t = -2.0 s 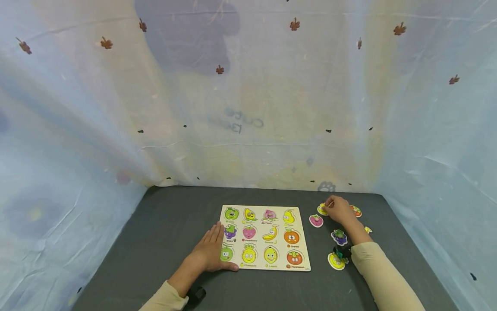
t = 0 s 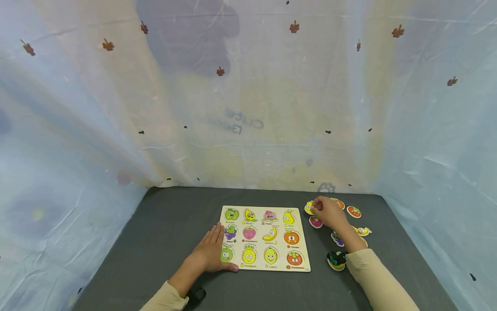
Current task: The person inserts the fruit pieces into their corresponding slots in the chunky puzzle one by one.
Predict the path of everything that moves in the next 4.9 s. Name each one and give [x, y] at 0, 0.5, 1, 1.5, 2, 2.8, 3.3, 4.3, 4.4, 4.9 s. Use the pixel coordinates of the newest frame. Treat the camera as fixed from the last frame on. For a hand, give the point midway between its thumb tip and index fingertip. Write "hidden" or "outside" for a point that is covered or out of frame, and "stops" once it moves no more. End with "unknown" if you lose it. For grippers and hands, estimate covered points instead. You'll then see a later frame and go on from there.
yellow pear puzzle piece: [311, 207] [304, 210] [299, 212] [294, 215] [289, 217] stops
right hand: [310, 209] [303, 211] [298, 214] [294, 216] [289, 218] [287, 219] [287, 219] [287, 220] [288, 220] [295, 223]

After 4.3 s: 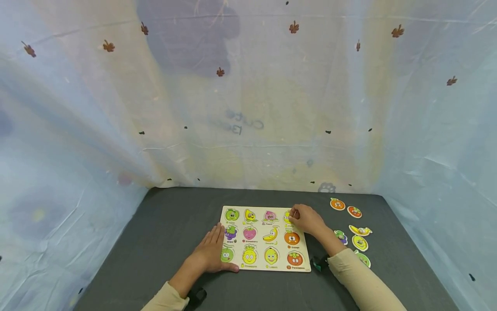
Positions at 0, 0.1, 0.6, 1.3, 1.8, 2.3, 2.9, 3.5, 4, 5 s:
purple grapes puzzle piece: [342, 237] [342, 237] [342, 237] [342, 237] [342, 237] [342, 237] [339, 238] [336, 235] [326, 229] [309, 226]
right hand: [287, 220] [288, 220] [295, 223] [315, 222] [330, 225] [336, 234] [337, 238] [335, 237] [325, 230] [307, 227]

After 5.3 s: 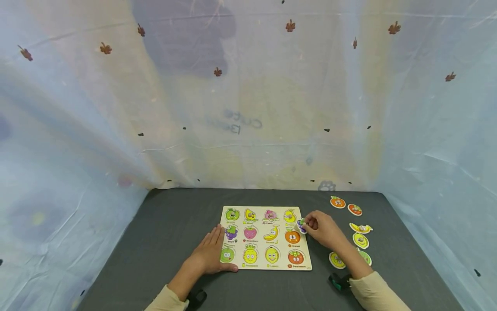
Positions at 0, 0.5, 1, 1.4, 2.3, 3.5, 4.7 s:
purple grapes puzzle piece: [302, 226] [292, 227] [284, 227] [275, 228] [260, 232] [240, 233] [231, 233]
right hand: [302, 227] [292, 227] [283, 227] [274, 228] [258, 233] [238, 233] [228, 233]

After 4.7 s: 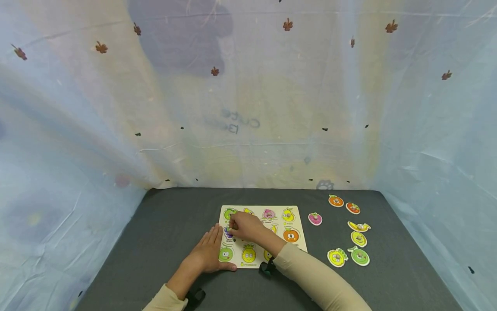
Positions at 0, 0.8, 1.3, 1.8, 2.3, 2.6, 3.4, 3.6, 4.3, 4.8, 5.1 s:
right hand: [226, 233] [227, 233] [235, 233] [246, 229] [260, 224] [269, 221] [295, 215] [300, 215] [314, 216] [314, 219] [313, 220]

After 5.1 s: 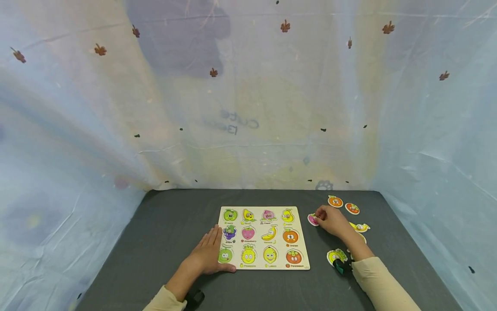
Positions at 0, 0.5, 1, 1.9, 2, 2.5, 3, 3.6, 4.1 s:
pink strawberry puzzle piece: [314, 219] [313, 220] [313, 219] [303, 215] [301, 215] [294, 218] [286, 219] [276, 222] [266, 226]
right hand: [313, 220] [313, 221] [313, 220] [302, 216] [300, 216] [293, 219] [285, 221] [275, 225] [265, 228]

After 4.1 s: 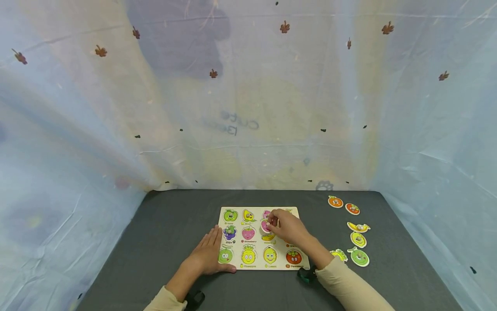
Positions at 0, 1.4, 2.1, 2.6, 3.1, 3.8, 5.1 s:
pink strawberry puzzle piece: [266, 226] [249, 233] stops
right hand: [265, 228] [247, 233] [245, 234] [246, 234] [245, 234] [248, 235] [277, 230]

